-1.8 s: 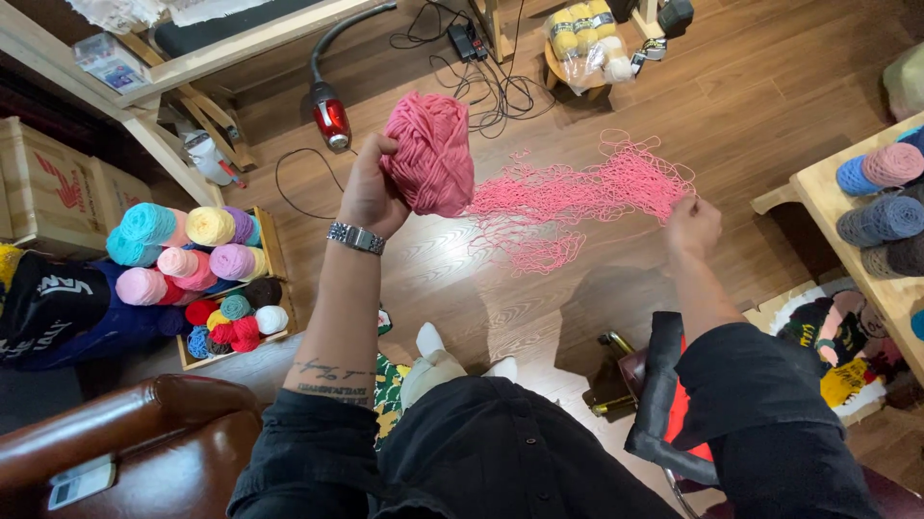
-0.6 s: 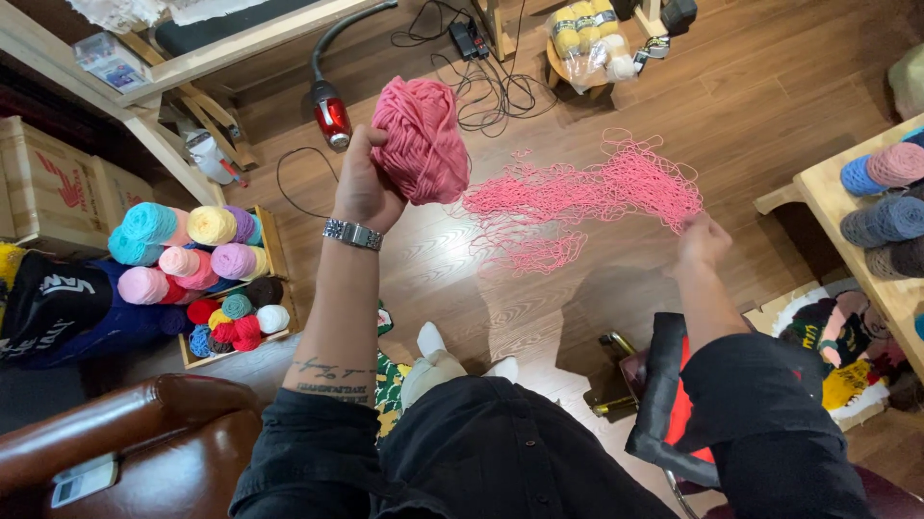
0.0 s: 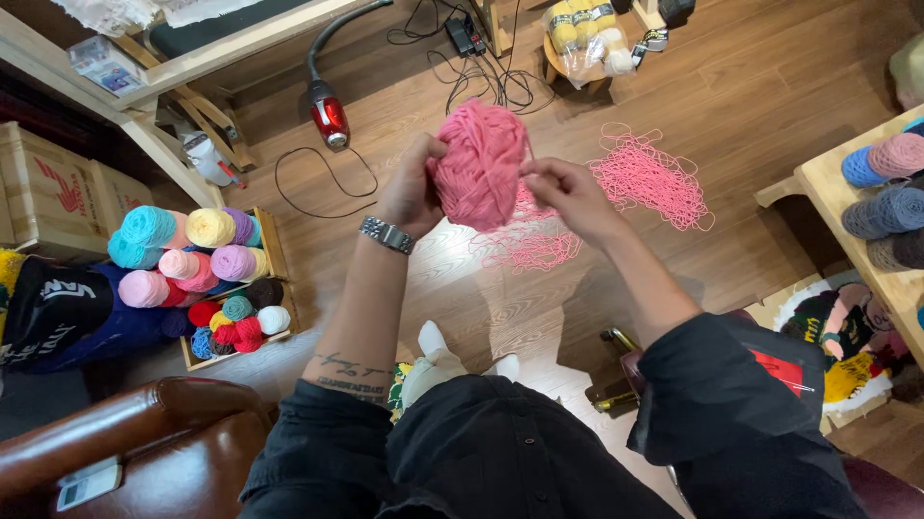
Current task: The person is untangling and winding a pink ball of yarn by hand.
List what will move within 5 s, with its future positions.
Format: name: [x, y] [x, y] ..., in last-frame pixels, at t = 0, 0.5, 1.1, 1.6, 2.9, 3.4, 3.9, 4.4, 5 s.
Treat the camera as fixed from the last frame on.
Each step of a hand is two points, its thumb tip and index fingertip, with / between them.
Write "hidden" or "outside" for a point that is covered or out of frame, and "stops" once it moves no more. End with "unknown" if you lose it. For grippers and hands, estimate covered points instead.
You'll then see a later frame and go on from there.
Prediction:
pink ball of yarn: [479, 164] [405, 151] [482, 145] [428, 143] [476, 159] [481, 159] [476, 151] [491, 160] [477, 152]
left hand: [446, 151]/[460, 156] [372, 137]/[386, 134] [452, 134]/[470, 132] [403, 138]/[417, 131] [451, 147]/[466, 149] [453, 144]/[473, 144] [448, 144]/[463, 140] [458, 155]/[476, 151] [449, 143]/[466, 138]
right hand: [528, 183]/[522, 170] [740, 215]/[733, 216] [509, 219]/[485, 221] [732, 186]/[719, 192] [670, 172]/[692, 161] [609, 165]/[591, 170] [617, 191]/[640, 173] [545, 200]/[537, 210] [578, 195]/[608, 159]

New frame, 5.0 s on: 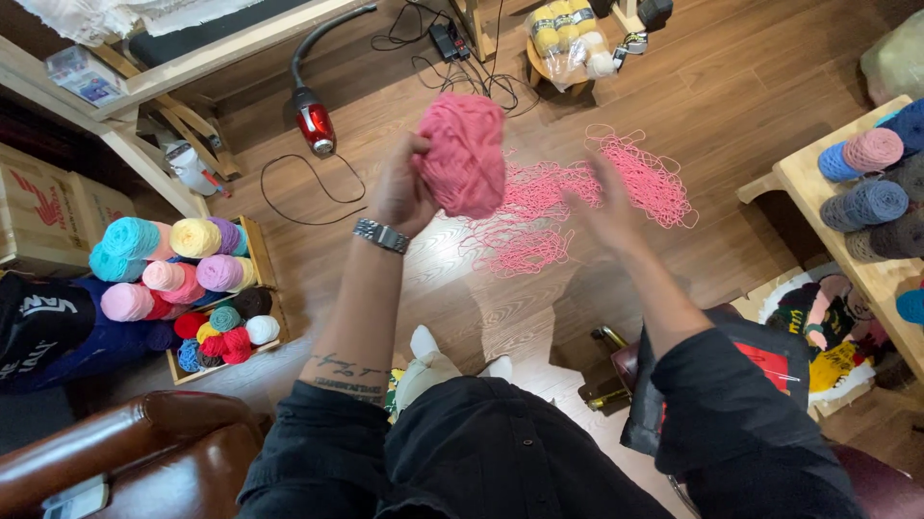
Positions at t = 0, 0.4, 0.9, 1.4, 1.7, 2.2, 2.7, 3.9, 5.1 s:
pink ball of yarn: [462, 154] [497, 186] [446, 177] [442, 168] [505, 182] [446, 134] [444, 144] [451, 171] [466, 147]
left hand: [433, 146]/[450, 141] [466, 164]/[490, 169] [429, 162]/[430, 170] [423, 158]/[417, 160] [478, 159]/[479, 158] [423, 149]/[419, 146] [426, 140]/[423, 146] [431, 151]/[423, 160] [449, 153]/[453, 137]
right hand: [564, 195]/[592, 158] [517, 182]/[539, 129] [613, 171]/[601, 177] [623, 200]/[639, 194] [535, 164]/[505, 155] [585, 189]/[576, 196] [595, 187]/[621, 160] [540, 186]/[550, 144] [480, 216]/[472, 228]

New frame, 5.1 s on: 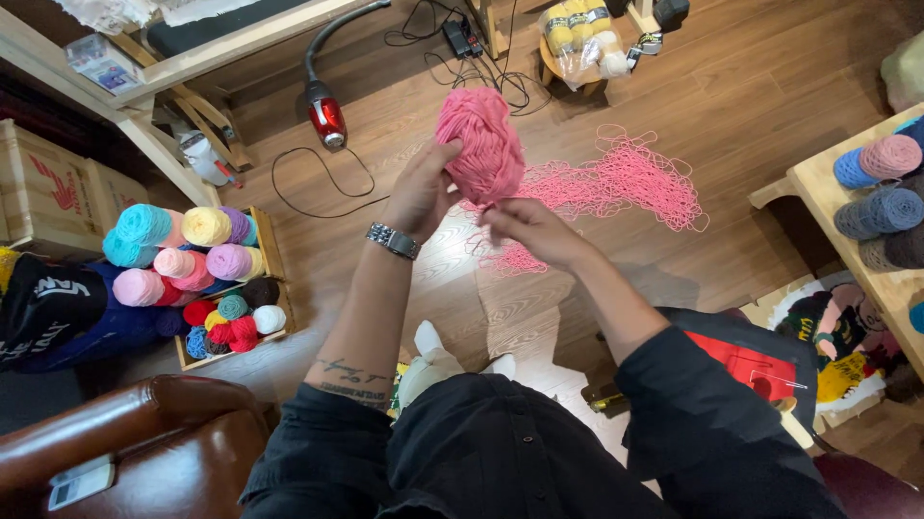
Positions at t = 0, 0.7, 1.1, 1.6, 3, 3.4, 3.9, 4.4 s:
pink ball of yarn: [479, 144] [402, 145] [490, 160] [392, 179] [343, 128] [366, 153] [292, 125] [378, 170]
left hand: [462, 149]/[466, 134] [387, 142]/[387, 145] [458, 145]/[478, 149] [378, 165]/[376, 172] [338, 153]/[335, 149] [336, 172]/[346, 170] [272, 140]/[278, 143] [351, 160]/[361, 161]
right hand: [491, 214]/[482, 225] [699, 166]/[677, 175] [502, 218]/[534, 134] [582, 155]/[570, 164] [497, 171]/[486, 188] [535, 160]/[529, 174] [614, 165]/[644, 163] [425, 177]/[417, 180]

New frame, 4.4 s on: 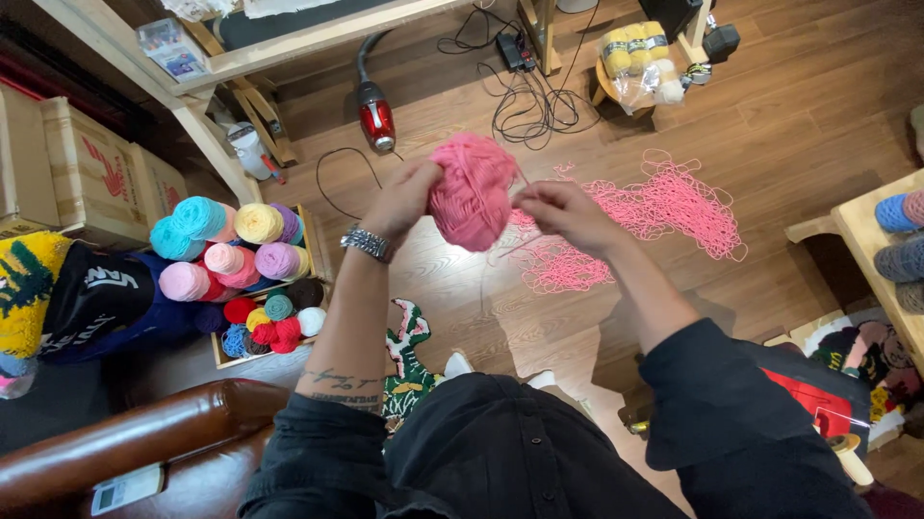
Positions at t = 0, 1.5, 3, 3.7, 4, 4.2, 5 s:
pink ball of yarn: [471, 190] [517, 194] [431, 147] [409, 169] [442, 170] [471, 175] [472, 161]
left hand: [445, 179]/[454, 180] [482, 199]/[471, 166] [401, 148]/[406, 148] [375, 151]/[385, 151] [412, 158]/[424, 154] [443, 160]/[450, 154] [444, 151]/[444, 149]
right hand: [526, 203]/[518, 206] [526, 203]/[527, 162] [643, 207]/[668, 204] [658, 184]/[648, 208] [556, 205]/[578, 178] [490, 222]/[488, 193] [467, 245]/[455, 220]

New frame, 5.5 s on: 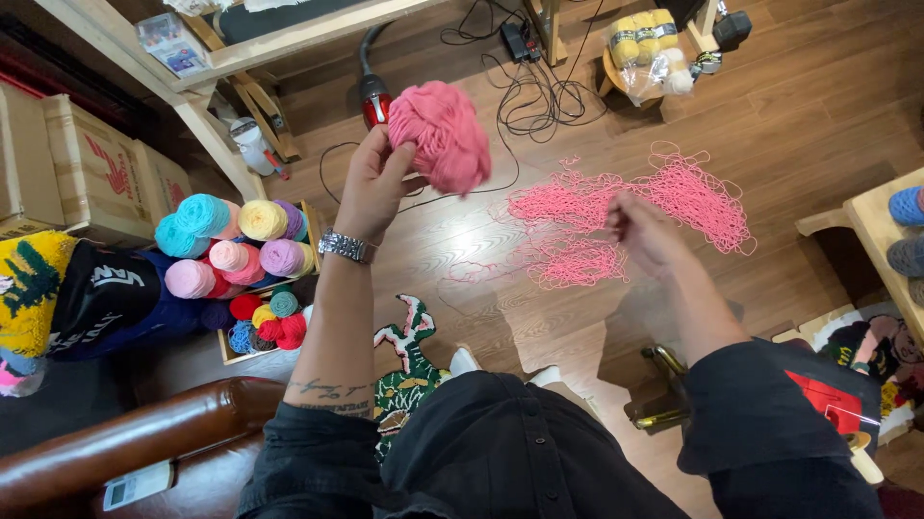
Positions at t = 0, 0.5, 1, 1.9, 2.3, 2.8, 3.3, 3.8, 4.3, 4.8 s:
pink ball of yarn: [439, 137] [460, 140] [424, 171] [445, 176] [417, 162] [478, 143] [432, 172] [397, 144] [466, 177] [403, 155]
left hand: [412, 145]/[415, 140] [428, 146]/[433, 139] [392, 151]/[398, 146] [415, 154]/[426, 145] [386, 145]/[390, 140] [441, 157]/[442, 145] [396, 165]/[405, 149] [396, 152]/[381, 135] [449, 186]/[455, 165] [392, 166]/[393, 144]
right hand: [624, 197]/[614, 210] [544, 198]/[587, 146] [594, 191]/[594, 203] [524, 201]/[512, 207] [632, 207]/[628, 212] [458, 228]/[454, 209] [643, 168]/[642, 179] [653, 195]/[670, 207] [503, 212]/[500, 168] [632, 181]/[625, 196]

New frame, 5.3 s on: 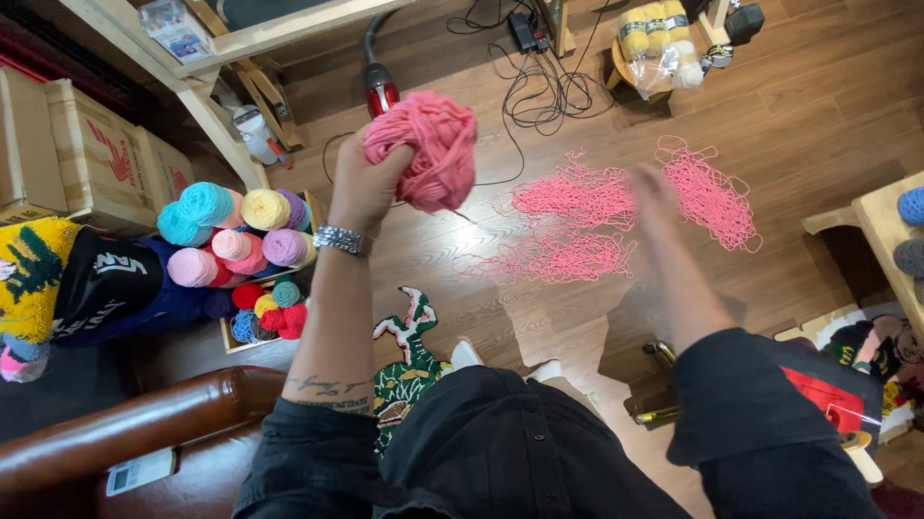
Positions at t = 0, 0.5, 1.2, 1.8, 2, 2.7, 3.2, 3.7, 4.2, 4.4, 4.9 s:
pink ball of yarn: [424, 150] [434, 138] [382, 128] [456, 174] [421, 175] [537, 158] [504, 154] [559, 178] [534, 200] [518, 188] [568, 205]
left hand: [419, 157]/[420, 136] [428, 147]/[426, 126] [373, 143]/[373, 143] [442, 181]/[448, 161] [410, 178]/[413, 161] [526, 163]/[526, 142] [496, 158]/[495, 144] [550, 187]/[556, 167] [527, 201]/[538, 183] [513, 192]/[518, 176] [563, 199]/[571, 182]
right hand: [626, 181]/[638, 173] [537, 203]/[530, 226] [741, 204]/[738, 208] [566, 163]/[567, 187] [675, 153]/[669, 167] [552, 223]/[525, 198] [737, 236]/[726, 243] [639, 234]/[689, 184] [722, 217]/[708, 224] [797, 243]/[780, 248] [599, 241]/[613, 187]

